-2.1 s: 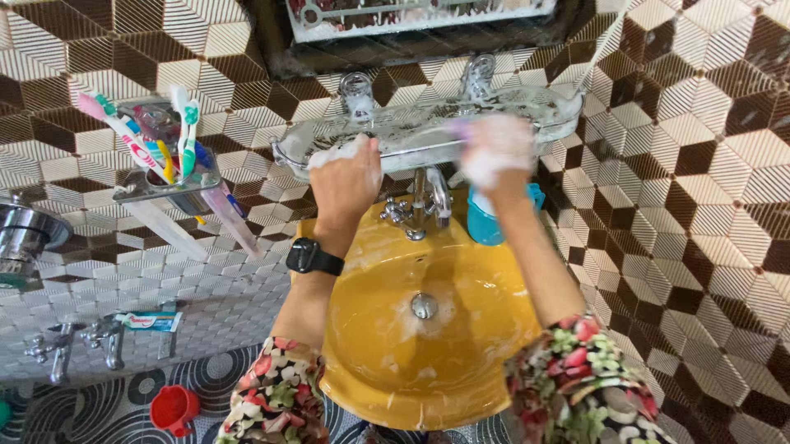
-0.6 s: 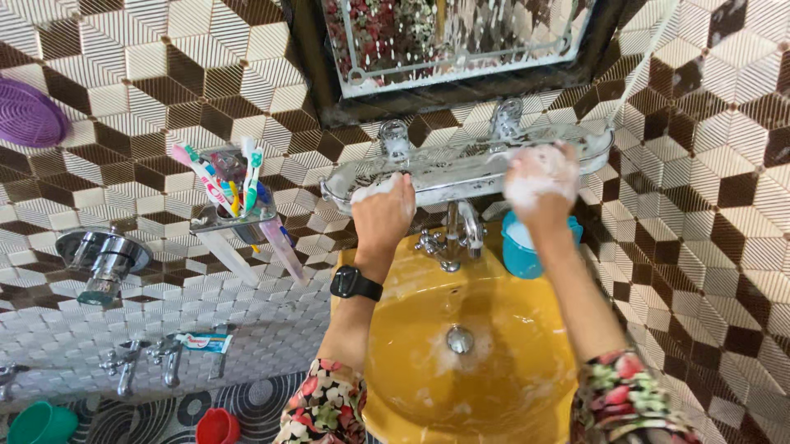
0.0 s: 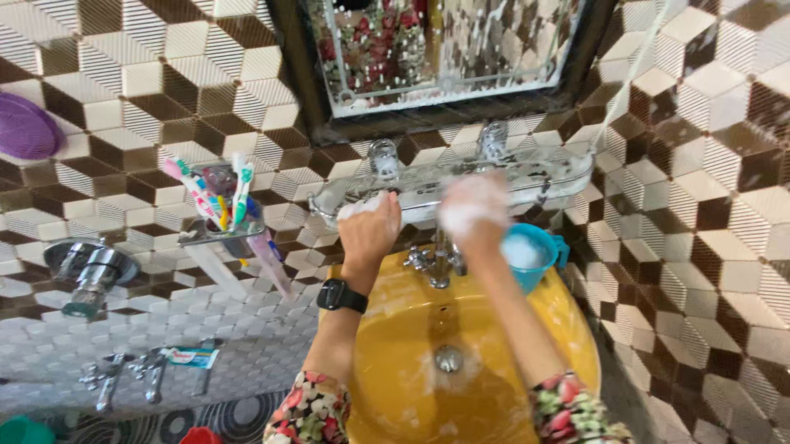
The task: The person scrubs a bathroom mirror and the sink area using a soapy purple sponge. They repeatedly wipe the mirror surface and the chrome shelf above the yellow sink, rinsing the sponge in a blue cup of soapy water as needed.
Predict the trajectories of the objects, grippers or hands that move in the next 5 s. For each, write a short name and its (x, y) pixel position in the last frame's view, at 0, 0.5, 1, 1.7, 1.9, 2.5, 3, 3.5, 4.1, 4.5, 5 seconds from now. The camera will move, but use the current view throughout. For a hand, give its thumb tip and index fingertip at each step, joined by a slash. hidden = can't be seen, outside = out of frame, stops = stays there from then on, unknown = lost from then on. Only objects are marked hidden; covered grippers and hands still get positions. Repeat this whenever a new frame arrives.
purple soapy sponge cloth: hidden hidden hidden (489, 179) (477, 182) (444, 191) (465, 185) (475, 183) (475, 185) (493, 178) (556, 162)
right hand: (441, 196)/(438, 198) (413, 201)/(413, 196) (428, 202)/(432, 203) (486, 182)/(483, 185) (412, 207)/(409, 208) (455, 197)/(454, 194) (471, 186)/(471, 190) (465, 185)/(465, 190) (487, 179)/(484, 189) (497, 175)/(496, 177) (581, 118)/(568, 127)

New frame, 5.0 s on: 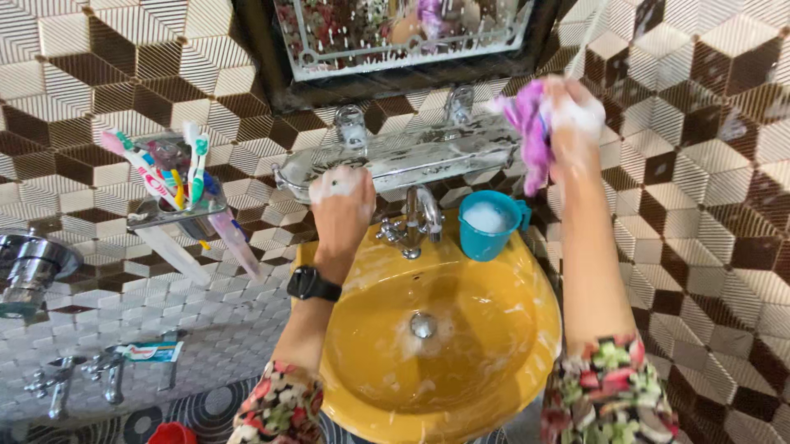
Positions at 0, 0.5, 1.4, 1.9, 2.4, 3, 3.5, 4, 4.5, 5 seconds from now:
purple soapy sponge cloth: (528, 126) (475, 198) (479, 185) (482, 186) (478, 185) (448, 190) (400, 285) (459, 189) (480, 178) (374, 248)
left hand: (369, 179)/(364, 175) (470, 220)/(457, 184) (411, 228)/(412, 185) (410, 227)/(414, 184) (378, 228)/(385, 214) (359, 226)/(363, 216) (353, 236)/(363, 221) (363, 232)/(360, 215) (366, 246)/(370, 225) (378, 243)/(353, 215)
right hand: (552, 81)/(539, 90) (496, 193)/(488, 187) (480, 187)/(480, 166) (485, 191)/(480, 169) (477, 189)/(475, 165) (441, 193)/(439, 166) (413, 295)/(389, 280) (460, 197)/(462, 170) (486, 182)/(487, 158) (399, 242)/(372, 223)

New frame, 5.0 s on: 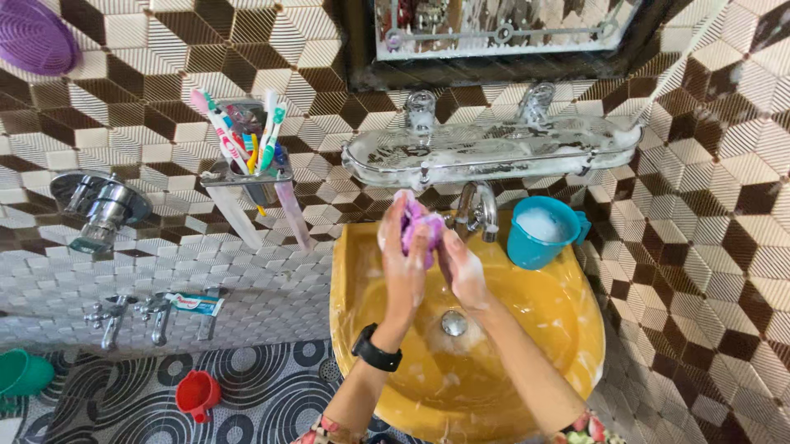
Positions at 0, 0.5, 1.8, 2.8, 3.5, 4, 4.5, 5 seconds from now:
purple soapy sponge cloth: (420, 232) (403, 199) (390, 190) (392, 187) (455, 232) (531, 210) (485, 151) (478, 155)
left hand: (425, 228)/(401, 197) (409, 203)/(403, 176) (394, 205)/(388, 186) (398, 195)/(389, 177) (447, 230)/(456, 214) (514, 240)/(515, 205) (459, 138)/(450, 150) (463, 146)/(454, 147)
right hand: (448, 230)/(420, 207) (487, 166)/(484, 148) (484, 173)/(478, 156) (488, 171)/(480, 158) (488, 236)/(494, 194) (548, 201)/(568, 177) (483, 146)/(490, 144) (493, 149)/(498, 147)

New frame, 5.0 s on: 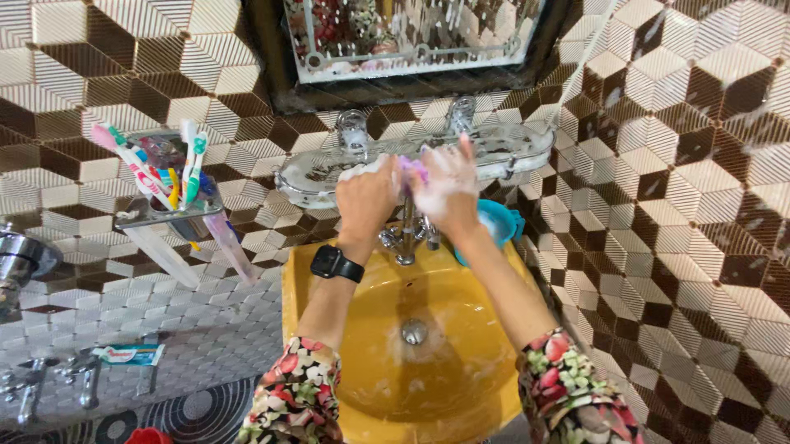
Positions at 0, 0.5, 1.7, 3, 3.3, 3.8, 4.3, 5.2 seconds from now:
purple soapy sponge cloth: (413, 171) (499, 115) (402, 156) (346, 179) (357, 169) (447, 172) (467, 105) (420, 178)
left hand: (399, 164)/(391, 166) (405, 166)/(392, 182) (393, 177)/(383, 179) (265, 139)/(282, 137) (293, 140)/(306, 135) (361, 146)/(367, 140) (390, 145)/(384, 130) (394, 158)/(384, 161)
right hand: (426, 165)/(431, 163) (501, 107)/(506, 114) (405, 158)/(412, 151) (350, 173)/(331, 173) (369, 167)/(354, 170) (448, 169)/(448, 158) (470, 93)/(460, 88) (423, 176)/(433, 163)

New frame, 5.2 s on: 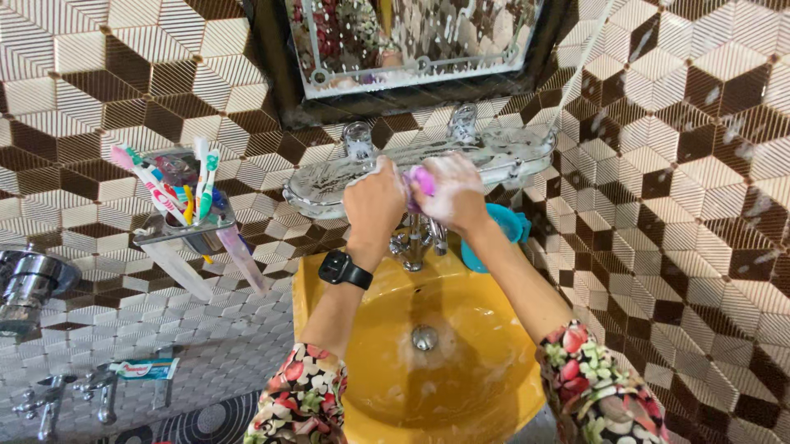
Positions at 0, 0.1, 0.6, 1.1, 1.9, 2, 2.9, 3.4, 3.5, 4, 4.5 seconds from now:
purple soapy sponge cloth: (421, 183) (433, 180) (444, 182) (519, 156) (533, 173) (521, 167) (468, 155) (453, 162) (401, 180) (398, 187) (385, 192)
left hand: (394, 164)/(385, 168) (394, 165)/(384, 168) (395, 165)/(386, 167) (474, 178)/(444, 186) (475, 177)/(442, 188) (476, 178)/(442, 190) (390, 177)/(379, 184) (385, 180)/(379, 194) (384, 178)/(377, 192) (382, 177)/(375, 199) (360, 185)/(353, 183)
right hand: (423, 180)/(433, 167) (429, 181)/(434, 171) (441, 200)/(429, 166) (513, 152)/(520, 141) (524, 144)/(525, 126) (524, 147)/(524, 128) (459, 146)/(474, 140) (443, 156)/(454, 150) (399, 175)/(403, 165) (397, 182)/(399, 172) (389, 192)/(389, 175)

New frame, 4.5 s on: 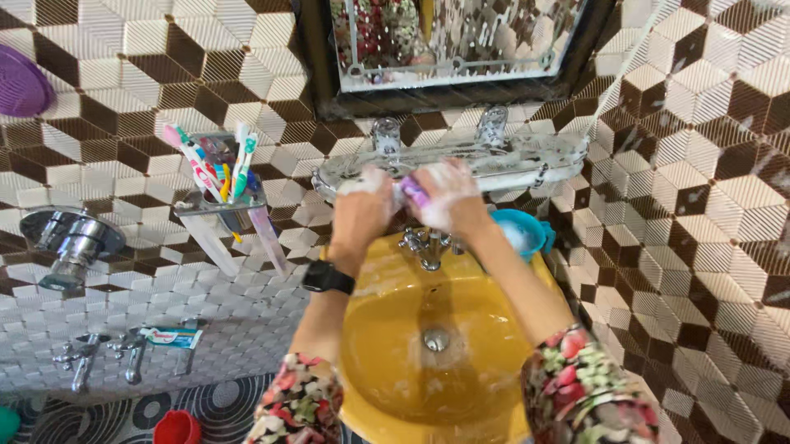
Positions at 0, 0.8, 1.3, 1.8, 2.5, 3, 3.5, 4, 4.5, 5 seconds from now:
purple soapy sponge cloth: (415, 191) (493, 179) (491, 178) (485, 179) (444, 185) (495, 178) (509, 176) (515, 173) (514, 176) (583, 170)
left hand: (391, 182)/(384, 180) (405, 176)/(397, 182) (427, 178)/(417, 187) (430, 172)/(419, 190) (427, 167)/(415, 188) (426, 167)/(413, 186) (425, 166)/(413, 183) (426, 170)/(412, 189) (424, 170)/(416, 179) (427, 169)/(413, 189)
right hand: (419, 191)/(421, 175) (484, 187)/(500, 162) (486, 181)/(492, 162) (484, 179)/(479, 163) (455, 184)/(453, 171) (491, 175)/(486, 164) (491, 173)/(494, 163) (497, 168)/(503, 159) (502, 173)/(500, 161) (589, 157)/(609, 157)

